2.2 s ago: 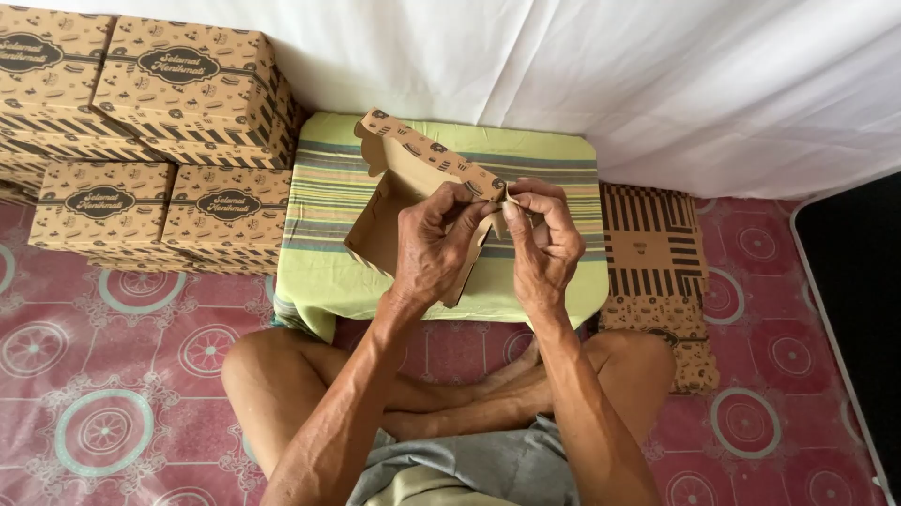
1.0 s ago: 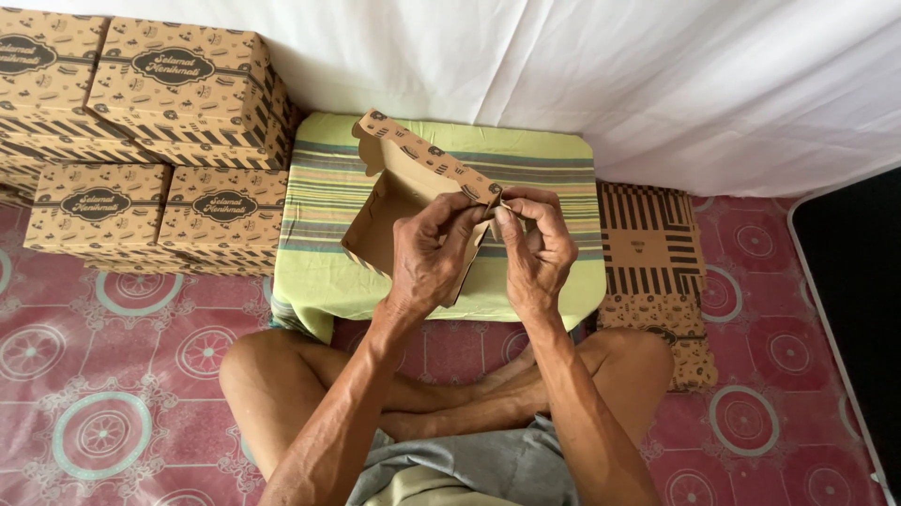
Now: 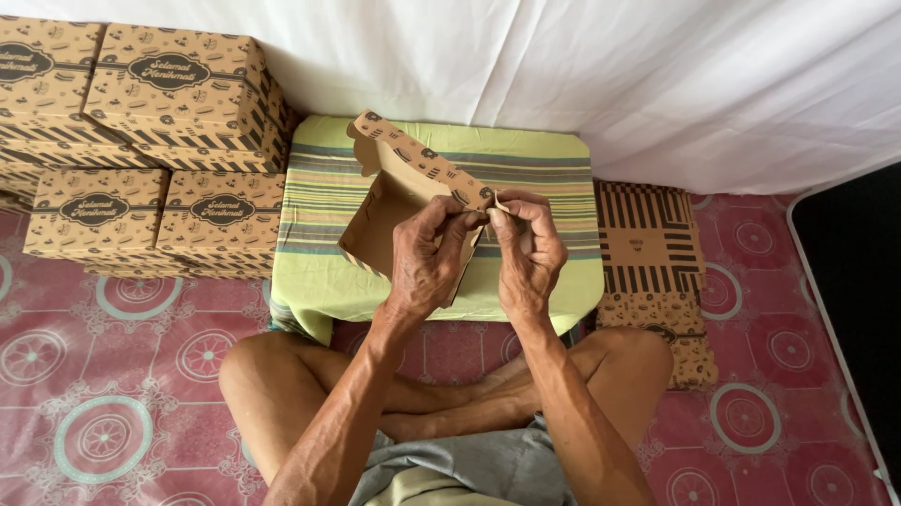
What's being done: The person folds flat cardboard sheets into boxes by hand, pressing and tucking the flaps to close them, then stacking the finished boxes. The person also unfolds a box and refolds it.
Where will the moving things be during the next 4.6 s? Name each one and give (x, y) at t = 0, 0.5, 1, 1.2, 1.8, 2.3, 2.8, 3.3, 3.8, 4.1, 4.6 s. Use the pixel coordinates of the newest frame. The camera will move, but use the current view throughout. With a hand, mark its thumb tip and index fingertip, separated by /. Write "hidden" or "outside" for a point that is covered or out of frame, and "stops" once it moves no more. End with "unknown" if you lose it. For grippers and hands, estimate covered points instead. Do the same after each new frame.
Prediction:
printed brown cardboard box: (411, 214) (409, 214) (411, 216) (410, 217) (412, 213) (416, 212) (418, 208) (419, 207) (415, 218) (431, 216) (442, 213)
left hand: (473, 215)/(478, 215) (470, 217)/(471, 223) (476, 214)/(475, 221) (478, 215)/(473, 219) (482, 204)/(477, 209) (484, 200)/(485, 205) (493, 215)/(495, 206) (495, 206)/(487, 232) (469, 233)/(456, 221) (361, 192)/(334, 158) (364, 195)/(388, 147)
right hand: (497, 211)/(498, 211) (489, 215)/(491, 211) (487, 217)/(492, 213) (489, 217)/(493, 213) (500, 225)/(499, 208) (493, 232)/(490, 209) (515, 217)/(502, 193) (516, 215)/(509, 195) (471, 233)/(478, 208) (502, 211)/(500, 202) (517, 187)/(510, 153)

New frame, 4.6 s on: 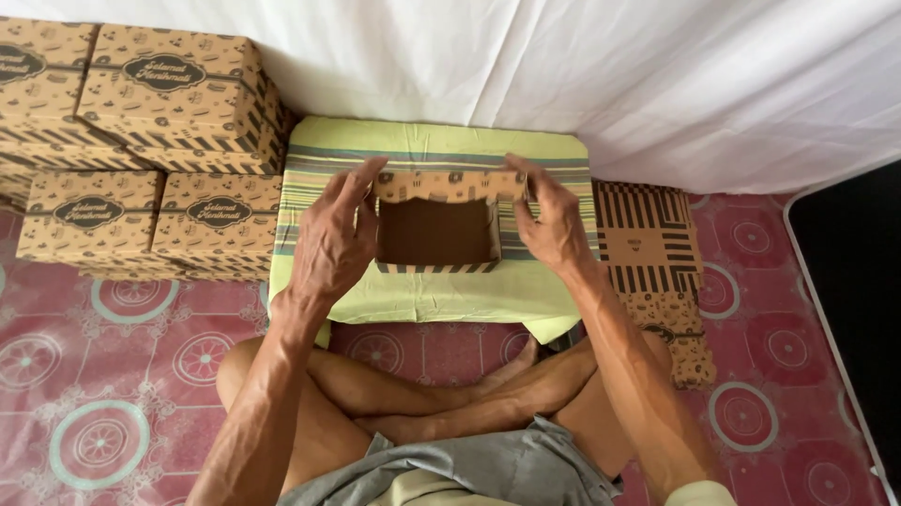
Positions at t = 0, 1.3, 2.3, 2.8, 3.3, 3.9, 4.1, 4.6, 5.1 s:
left hand: (363, 202)/(387, 155) (366, 271)/(383, 226) (376, 274)/(381, 237) (393, 271)/(389, 232) (385, 226)/(383, 226) (379, 200)/(373, 208) (380, 193)/(384, 220) (398, 244)/(383, 192) (426, 265)/(443, 239)
right hand: (517, 192)/(510, 157) (502, 271)/(482, 250) (479, 271)/(480, 251) (474, 280)/(481, 254) (492, 250)/(505, 213) (499, 205)/(504, 198) (496, 191)/(482, 216) (473, 264)/(485, 208) (454, 269)/(440, 255)

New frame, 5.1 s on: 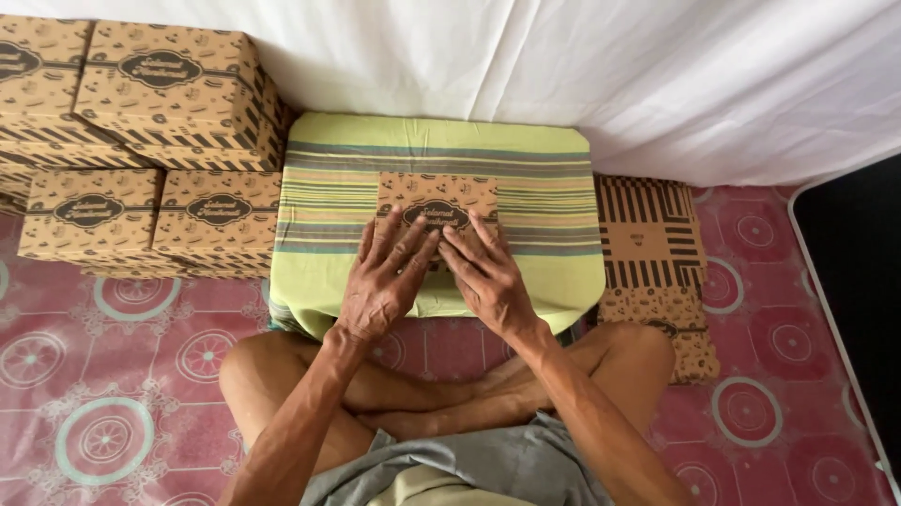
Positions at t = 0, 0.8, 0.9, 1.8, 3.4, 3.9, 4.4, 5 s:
printed brown cardboard box: (438, 221) (436, 222) (436, 222) (436, 222) hidden hidden (58, 299) (44, 289)
left hand: (424, 259)/(440, 233) (363, 270)/(387, 233) (391, 276)/(367, 230) (394, 285)/(364, 249) unknown
right hand: (452, 263)/(437, 249) (497, 277)/(486, 240) (481, 283)/(494, 243) (495, 279)/(503, 237) (455, 295)/(449, 275) (453, 297)/(451, 266) stops

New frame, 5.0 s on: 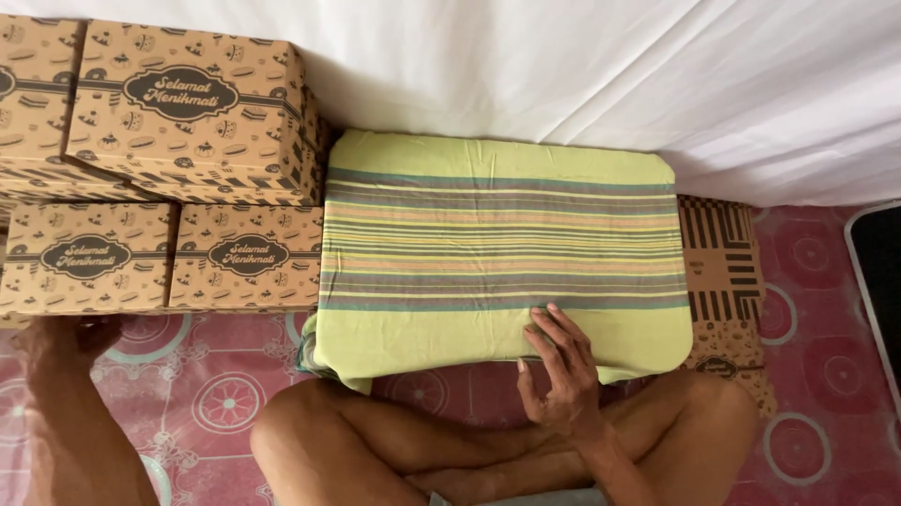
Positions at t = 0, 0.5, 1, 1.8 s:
printed brown cardboard box: (14, 312) outside outside outside
left hand: (71, 271)/(96, 291) (50, 291)/(80, 297) (51, 318)/(84, 311) (42, 303)/(53, 312)

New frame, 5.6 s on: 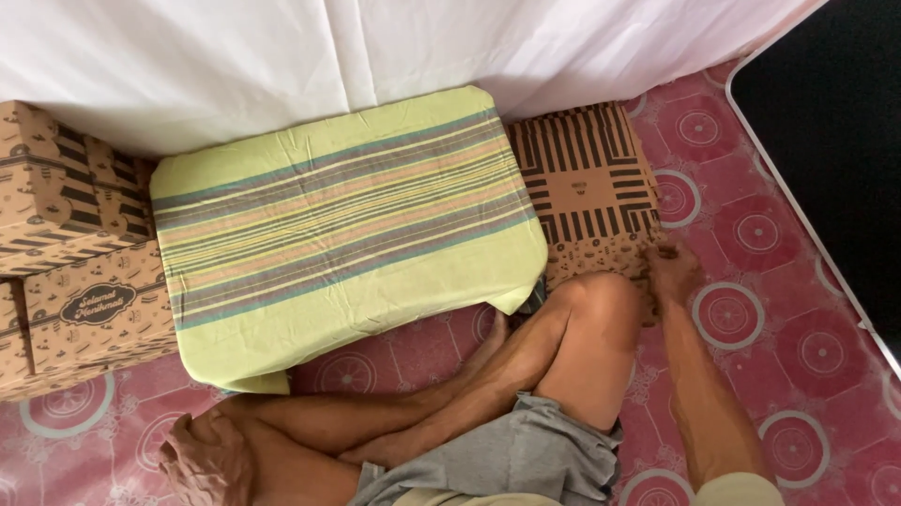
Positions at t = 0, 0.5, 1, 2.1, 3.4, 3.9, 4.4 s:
flat die-cut cardboard sheet: (588, 214) (639, 216) (705, 211) (262, 227) (318, 257) (331, 253) (325, 249)
right hand: (645, 251)/(659, 245) (721, 225)/(727, 226) (806, 138)/(805, 122) (415, 333)/(395, 267) (465, 246)/(461, 227) (463, 282)/(449, 261) (457, 300)/(435, 271)

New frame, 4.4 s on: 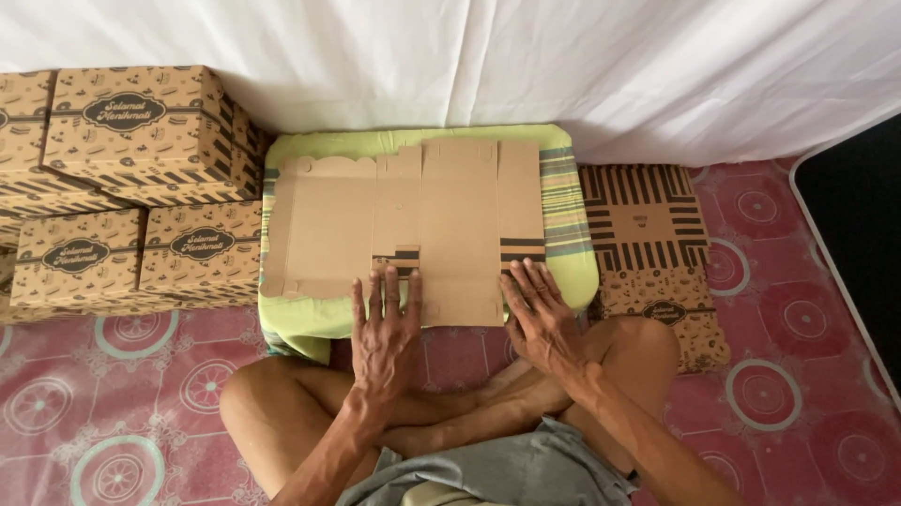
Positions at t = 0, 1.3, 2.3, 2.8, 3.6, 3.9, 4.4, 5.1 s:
flat die-cut cardboard sheet: (408, 232) (412, 229) (415, 234) (416, 231) (416, 229) (419, 231) (421, 243) (436, 304)
left hand: (405, 298)/(418, 268) (388, 329)/(381, 279) (294, 279)/(252, 256) (294, 279)/(224, 257) (288, 281)/(251, 298) (285, 277)/(268, 294) (340, 363)/(342, 347) (364, 375)/(367, 357)
right hand: (511, 306)/(498, 274) (503, 313)/(503, 273) (514, 300)/(506, 274) (513, 301)/(512, 271) (514, 298)/(512, 267) (514, 296)/(509, 273) (487, 326)/(486, 305) (556, 313)/(568, 285)

